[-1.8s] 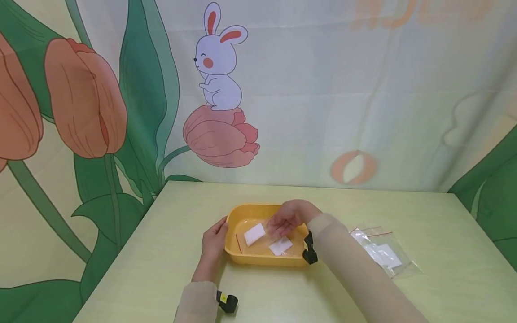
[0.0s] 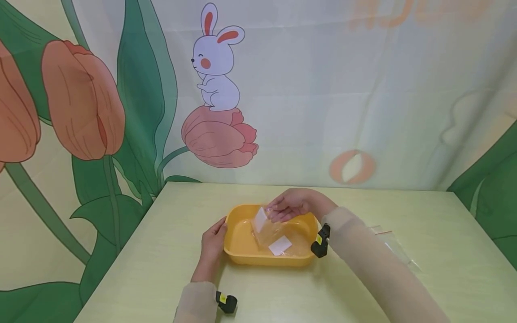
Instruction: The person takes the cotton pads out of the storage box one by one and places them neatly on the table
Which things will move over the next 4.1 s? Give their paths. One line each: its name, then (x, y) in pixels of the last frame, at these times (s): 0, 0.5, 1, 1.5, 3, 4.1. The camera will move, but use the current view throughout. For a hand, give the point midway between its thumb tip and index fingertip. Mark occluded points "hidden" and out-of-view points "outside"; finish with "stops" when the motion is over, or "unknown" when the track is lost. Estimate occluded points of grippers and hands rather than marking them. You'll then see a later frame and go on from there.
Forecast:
clear zip bag with white cotton pad: (263, 226) (265, 225) (278, 220) (291, 216) (347, 211) (379, 222)
right hand: (263, 204) (265, 204) (278, 201) (290, 198) (344, 196) (370, 209)

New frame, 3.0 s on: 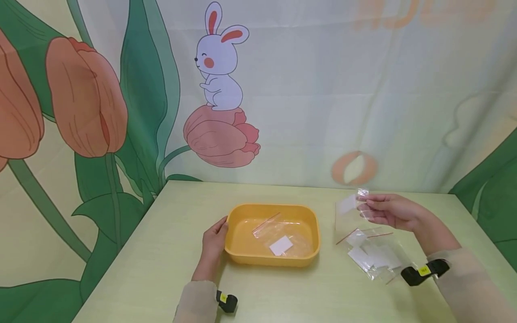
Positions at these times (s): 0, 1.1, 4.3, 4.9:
clear zip bag with white cotton pad: (349, 213) (381, 224) (385, 240) (385, 240)
right hand: (346, 197) (372, 211) (390, 226) (371, 200)

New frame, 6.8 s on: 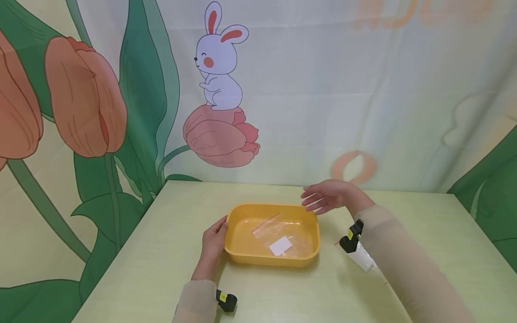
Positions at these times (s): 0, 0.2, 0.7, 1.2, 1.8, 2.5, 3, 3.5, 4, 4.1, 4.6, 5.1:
clear zip bag with white cotton pad: (281, 239) (281, 239) (281, 239) (281, 239) (281, 239) (276, 240) (274, 240) (271, 240) (271, 237) (271, 237) (272, 234) (276, 230)
right hand: (293, 191) (287, 193) (277, 202) (277, 210) (279, 213) (275, 219) (273, 223) (268, 221) (266, 217) (265, 216) (262, 213) (264, 207)

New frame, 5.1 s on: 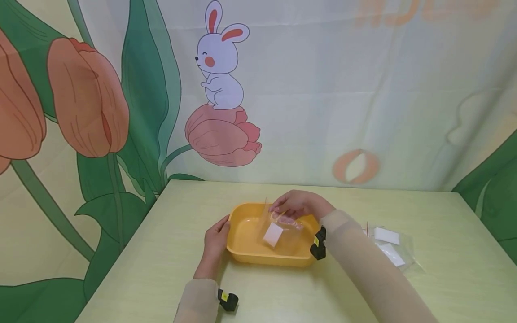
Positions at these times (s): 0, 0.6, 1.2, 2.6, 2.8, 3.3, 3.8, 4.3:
clear zip bag with white cotton pad: (278, 230) (281, 226) (288, 218) (330, 218) (337, 219) (353, 227) (360, 233) (365, 238)
right hand: (266, 207) (268, 201) (276, 191) (320, 193) (328, 195) (345, 203) (350, 209) (356, 215)

